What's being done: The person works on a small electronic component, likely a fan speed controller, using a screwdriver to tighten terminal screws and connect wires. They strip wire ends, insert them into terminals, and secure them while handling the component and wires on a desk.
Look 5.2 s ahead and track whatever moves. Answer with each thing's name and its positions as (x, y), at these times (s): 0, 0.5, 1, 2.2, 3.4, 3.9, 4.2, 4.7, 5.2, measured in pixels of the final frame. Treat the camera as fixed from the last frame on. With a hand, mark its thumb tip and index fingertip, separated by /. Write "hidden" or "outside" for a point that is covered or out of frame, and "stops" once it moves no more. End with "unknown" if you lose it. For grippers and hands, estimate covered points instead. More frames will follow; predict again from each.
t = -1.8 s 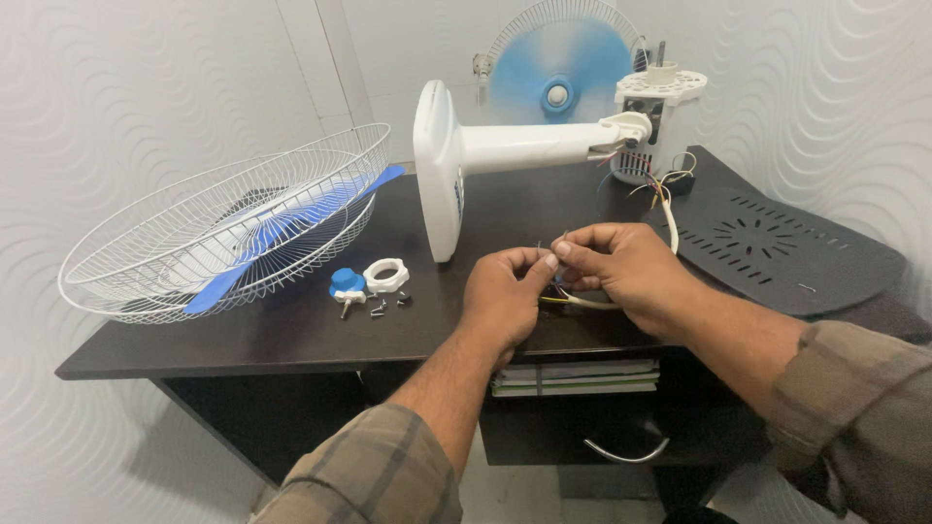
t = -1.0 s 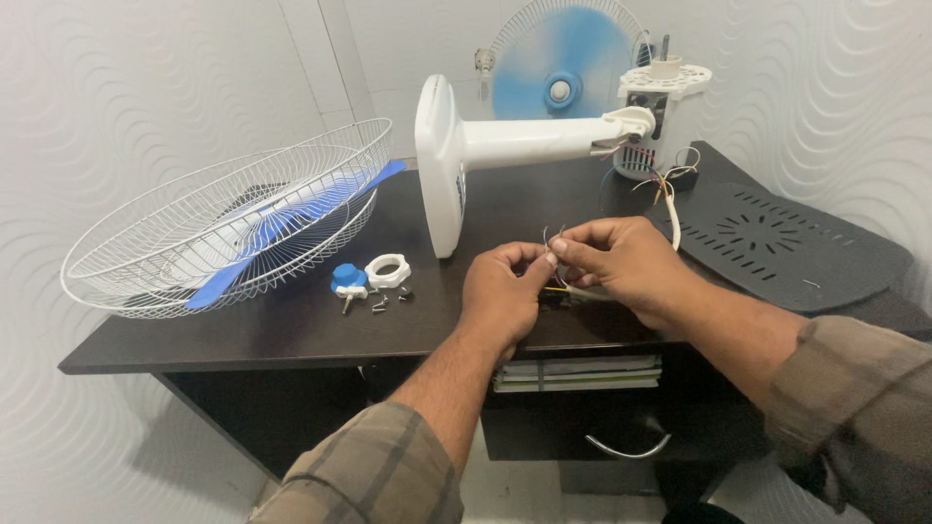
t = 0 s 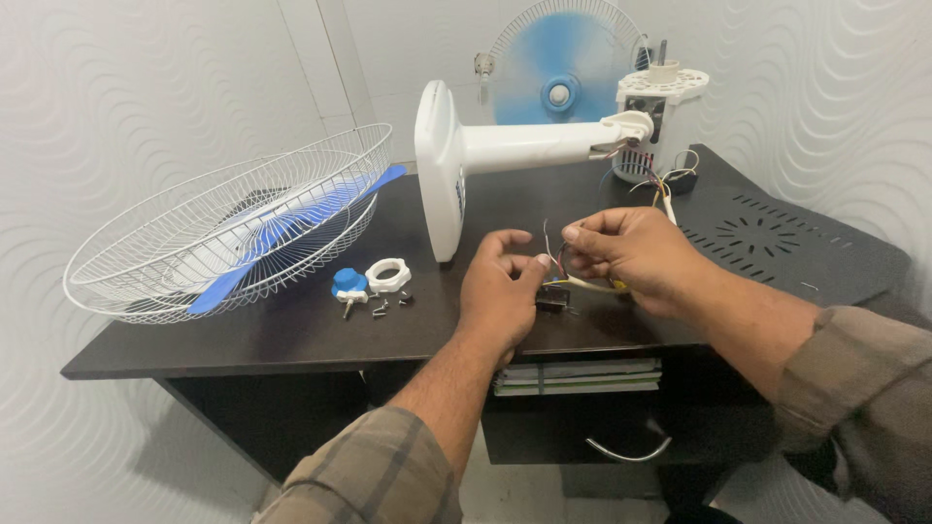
white cable with colored wires: (600, 287) (599, 287) (601, 293) (600, 294) (673, 215) (672, 221) (678, 239) (680, 247) (676, 253)
black speed switch with blue buttons: (550, 301) (550, 301) (550, 301) (550, 301) (550, 301) (550, 301) (536, 273) (527, 263) (522, 272)
left hand: (546, 260)/(532, 243) (565, 264)/(562, 267) (560, 263)/(559, 265) (557, 265)/(554, 268) (561, 272)/(555, 272) (556, 264)/(552, 265) (557, 272)/(546, 253) (553, 258)/(544, 251) (551, 260)/(548, 256)
right hand: (571, 230)/(568, 243) (571, 232)/(566, 243) (566, 236)/(554, 242) (562, 252)/(559, 261) (554, 252)/(560, 268) (558, 263)/(553, 254) (569, 277)/(567, 247) (569, 280)/(560, 258) (550, 285)/(554, 264)

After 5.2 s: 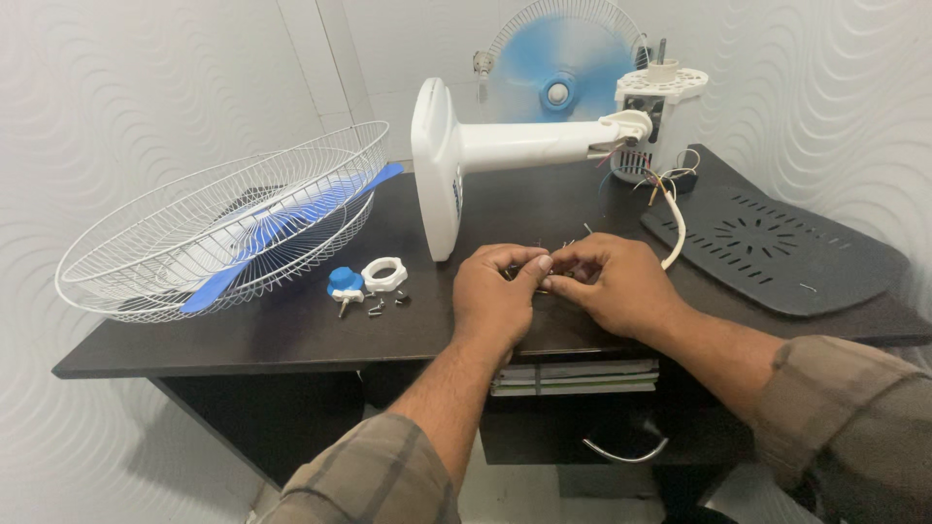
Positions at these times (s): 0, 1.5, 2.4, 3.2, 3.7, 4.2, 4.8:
white cable with colored wires: (674, 253) (636, 286) (635, 277) (615, 289) (589, 293) (585, 298) (607, 311)
black speed switch with blue buttons: (518, 272) (547, 265) (542, 266) (538, 264) (534, 262) (531, 264) (528, 276)
small white wire sleeve: hidden hidden hidden (604, 222) (587, 242) hidden hidden
left hand: (548, 260)/(546, 256) (541, 273)/(541, 262) (537, 262)/(532, 268) (534, 266)/(521, 254) (549, 264)/(527, 248) (555, 265)/(548, 264) (563, 268)/(556, 273)
right hand: (547, 284)/(552, 264) (665, 247)/(652, 243) (655, 276)/(677, 267) (610, 232)/(617, 212) (595, 248)/(585, 232) (576, 252)/(578, 248) (608, 245)/(609, 240)

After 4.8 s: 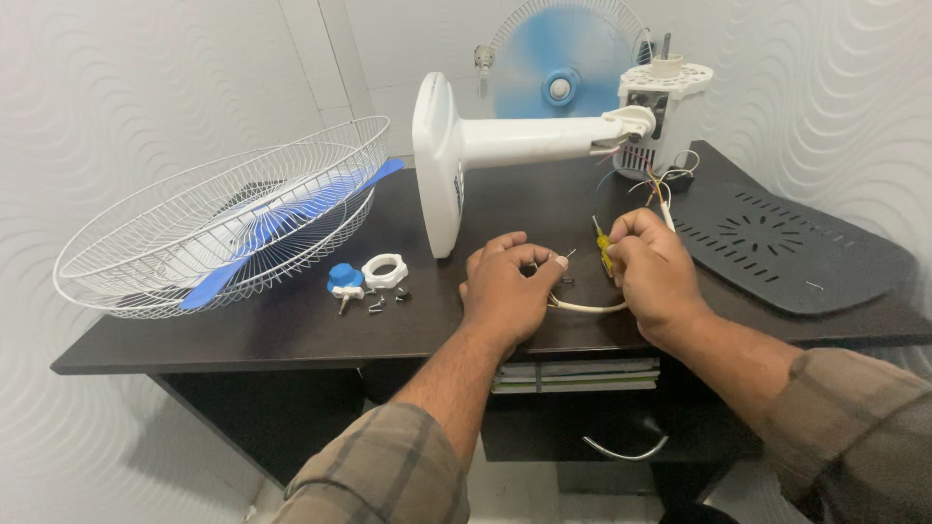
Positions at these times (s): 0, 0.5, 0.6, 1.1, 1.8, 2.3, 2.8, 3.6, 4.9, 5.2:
white cable with colored wires: (609, 309) (593, 311) (593, 312) (593, 313) (605, 310) (592, 313) (592, 316) (590, 314) (591, 313) (619, 307)
right hand: (610, 243)/(611, 238) (569, 266)/(568, 256) (574, 265)/(572, 257) (579, 277)/(578, 245) (593, 245)/(594, 235) (580, 264)/(585, 264) (583, 262)/(589, 270) (573, 265)/(578, 264) (577, 261)/(583, 264) (625, 206)/(616, 220)

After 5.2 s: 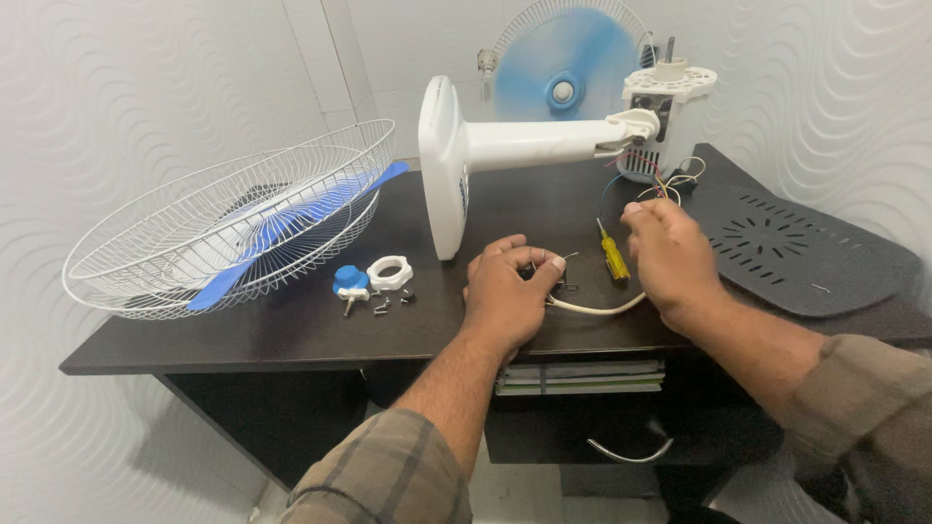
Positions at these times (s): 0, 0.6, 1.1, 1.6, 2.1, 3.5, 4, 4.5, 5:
white cable with colored wires: (623, 307) (619, 306) (618, 306) (619, 304) (613, 308) (601, 308) stops
small white wire sleeve: hidden hidden (612, 268) (593, 255) (591, 245) (578, 252) stops
right hand: (630, 206)/(620, 221) (608, 249)/(602, 238) (608, 234)/(591, 242) (601, 252)/(592, 237) (604, 236)/(597, 229) (592, 242)/(588, 236) stops

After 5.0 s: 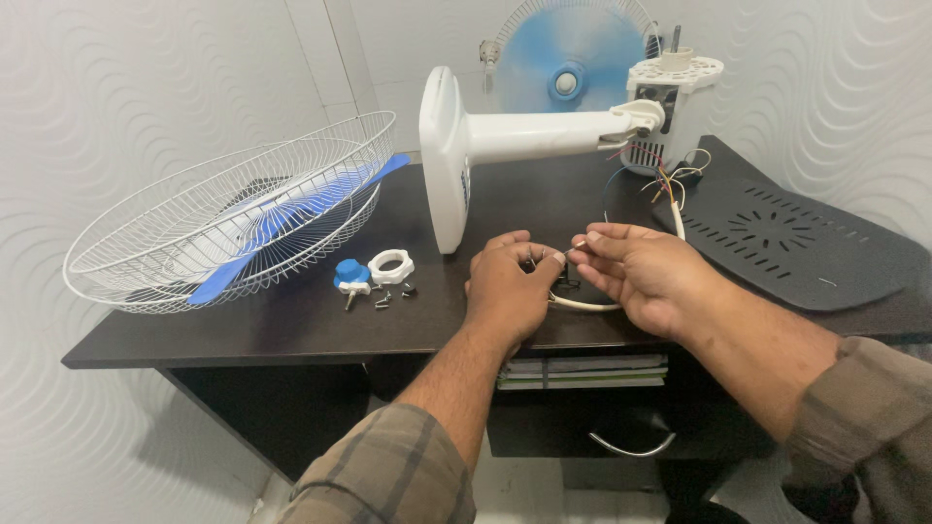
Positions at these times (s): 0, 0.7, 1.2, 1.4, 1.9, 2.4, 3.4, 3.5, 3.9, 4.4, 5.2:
right hand: (598, 234)/(590, 230) (576, 256)/(575, 247) (609, 239)/(593, 240) (598, 216)/(582, 222) (576, 249)/(577, 245) (576, 257)/(581, 250) (580, 257)/(583, 233) (586, 268)/(583, 238) (585, 257)/(580, 253) (588, 219)/(613, 261) (582, 252)/(583, 250)

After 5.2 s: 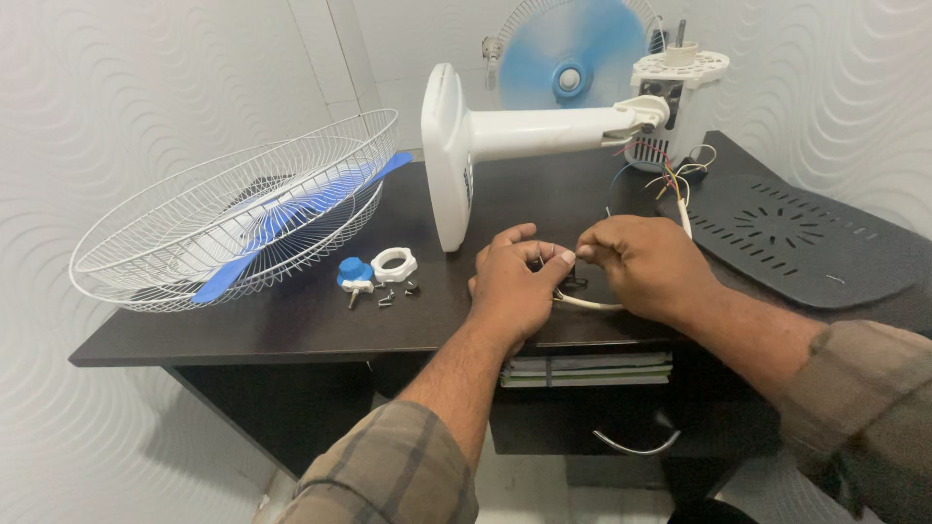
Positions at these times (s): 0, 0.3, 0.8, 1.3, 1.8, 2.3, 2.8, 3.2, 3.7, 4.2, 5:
right hand: (584, 250)/(584, 248) (594, 230)/(594, 237) (580, 254)/(577, 247) (583, 249)/(589, 256) (595, 224)/(596, 221) (586, 254)/(585, 248) (577, 236)/(597, 253) (588, 257)/(583, 227) (581, 254)/(584, 249) (586, 239)/(590, 259) (573, 264)/(569, 250)

